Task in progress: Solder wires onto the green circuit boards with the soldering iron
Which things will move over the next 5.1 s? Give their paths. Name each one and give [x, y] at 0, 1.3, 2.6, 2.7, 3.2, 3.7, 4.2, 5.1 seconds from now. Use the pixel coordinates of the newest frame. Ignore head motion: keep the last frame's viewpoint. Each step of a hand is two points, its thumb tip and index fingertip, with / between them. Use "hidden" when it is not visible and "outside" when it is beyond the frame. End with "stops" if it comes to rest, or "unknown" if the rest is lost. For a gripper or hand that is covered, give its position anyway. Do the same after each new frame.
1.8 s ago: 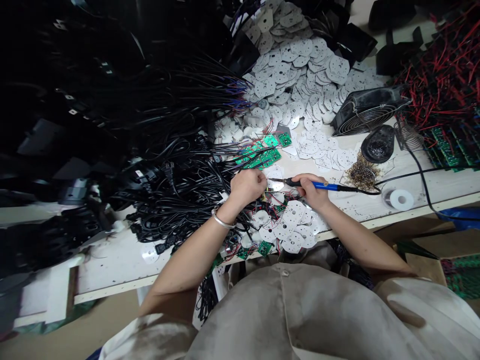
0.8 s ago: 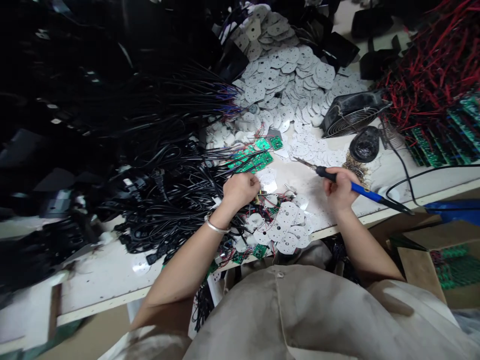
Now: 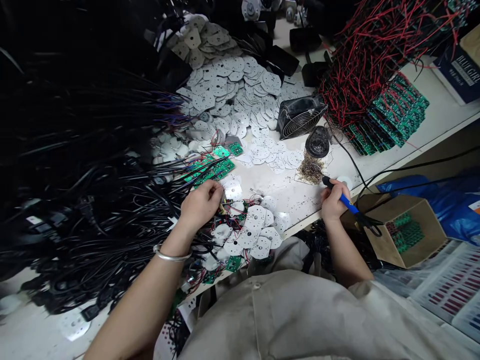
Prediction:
blue soldering iron: [337, 193] [265, 184] [263, 186] [261, 183] [264, 186] [261, 191] [265, 196] [266, 196]
left hand: [221, 189]/[220, 193] [220, 197]/[223, 201] [220, 195]/[222, 199] [219, 193]/[221, 196] [222, 196]/[224, 198] [227, 194]/[229, 193] outside outside
right hand: [338, 183]/[330, 182] [256, 176]/[254, 185] [254, 186]/[250, 176] [253, 188]/[249, 174] [258, 191]/[255, 177] [252, 198]/[249, 187] stops

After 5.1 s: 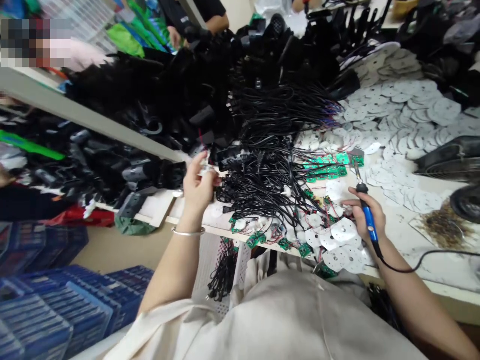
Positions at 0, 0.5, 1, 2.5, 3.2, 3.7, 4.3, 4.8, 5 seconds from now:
blue soldering iron: [367, 213] [363, 204] [363, 204] [476, 279] outside [377, 196] [371, 199] stops
small white solder spool: [205, 167] [326, 168] [325, 162] hidden [314, 164] [307, 163] stops
left hand: [214, 171]/[211, 161] [325, 165]/[321, 166] [322, 163]/[320, 160] [329, 173]/[327, 170] [331, 182]/[328, 187] [322, 183]/[320, 189] stops
right hand: [351, 208]/[355, 195] [351, 206]/[354, 192] [351, 205]/[352, 191] [478, 263]/[467, 253] outside/[461, 234] [372, 182]/[361, 189] [364, 186]/[354, 192] stops

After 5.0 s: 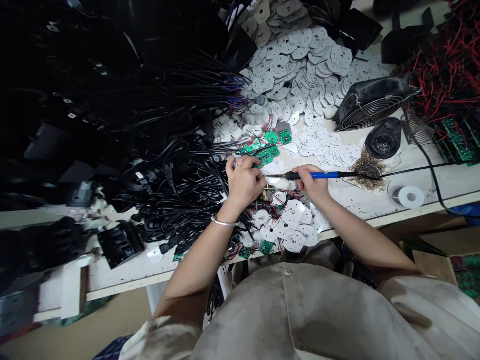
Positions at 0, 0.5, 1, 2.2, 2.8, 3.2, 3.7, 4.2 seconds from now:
blue soldering iron: [307, 175] [314, 174] [308, 176] [315, 173] [330, 168] [335, 170] [317, 168] [318, 171]
left hand: [261, 176]/[261, 183] [265, 173]/[266, 177] [262, 175]/[263, 181] [262, 175]/[264, 182] [258, 178]/[260, 182] [244, 211]/[249, 215] [264, 185]/[267, 181] [278, 165]/[282, 167]
right hand: [296, 166]/[292, 173] [307, 163]/[301, 170] [299, 167]/[294, 173] [310, 161]/[301, 168] [329, 155]/[315, 161] [333, 155]/[319, 160] [306, 168]/[304, 155] [309, 168]/[305, 160]

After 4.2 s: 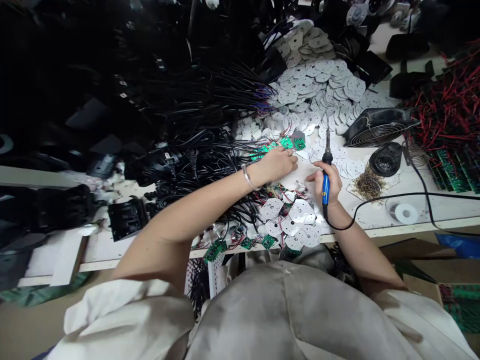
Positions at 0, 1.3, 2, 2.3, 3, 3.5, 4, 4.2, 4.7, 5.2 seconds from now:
blue soldering iron: [326, 177] [298, 181] [297, 184] [297, 184] [299, 181] [299, 180] [294, 187] [310, 178] [301, 179] [319, 185]
green circuit board with black cable: hidden [267, 163] [264, 166] [261, 169] [263, 170] [264, 176] hidden hidden hidden hidden
left hand: [289, 168]/[292, 171] [260, 176]/[260, 179] [258, 170]/[259, 165] [252, 162]/[255, 156] [263, 178]/[258, 173] [267, 179]/[263, 176] [267, 173]/[269, 167] [271, 172]/[272, 172] [274, 178]/[274, 181] [273, 174]/[274, 179]
right hand: [319, 173]/[316, 165] [290, 188]/[285, 176] [289, 188]/[284, 178] [289, 188]/[284, 177] [289, 188]/[287, 175] [288, 187]/[286, 171] [282, 198]/[280, 181] [297, 182]/[296, 170] [292, 181]/[288, 170] [313, 186]/[307, 174]

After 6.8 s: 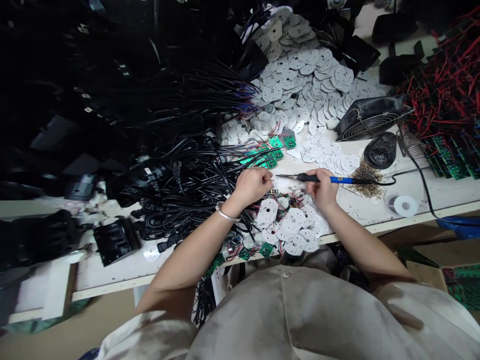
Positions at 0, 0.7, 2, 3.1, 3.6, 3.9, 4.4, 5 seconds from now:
blue soldering iron: [318, 178] [314, 179] [314, 179] [403, 210] [391, 210] [395, 212] [319, 185] [312, 184]
right hand: [318, 167]/[308, 175] [311, 170]/[305, 177] [312, 169]/[305, 176] [399, 198]/[394, 190] [388, 195]/[383, 193] [395, 197]/[388, 196] [311, 175]/[306, 180] [304, 177]/[299, 182]

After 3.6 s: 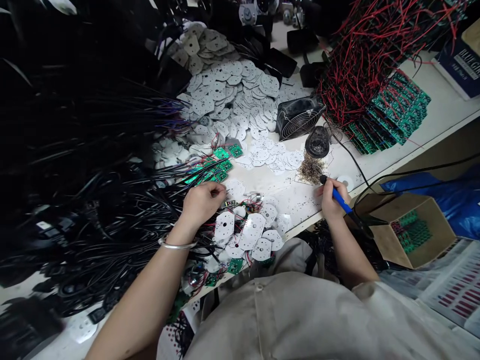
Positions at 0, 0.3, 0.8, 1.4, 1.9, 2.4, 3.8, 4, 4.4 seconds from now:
blue soldering iron: [335, 192] [337, 193] [270, 187] [264, 188] [265, 189] [266, 189] [259, 191] [255, 193] [259, 192]
right hand: [328, 180]/[327, 179] [333, 181]/[330, 181] [259, 180]/[259, 185] [252, 183]/[253, 189] [251, 184]/[252, 189] [254, 184]/[255, 189] [247, 194]/[242, 186] [245, 197]/[240, 191] [249, 196]/[243, 188]

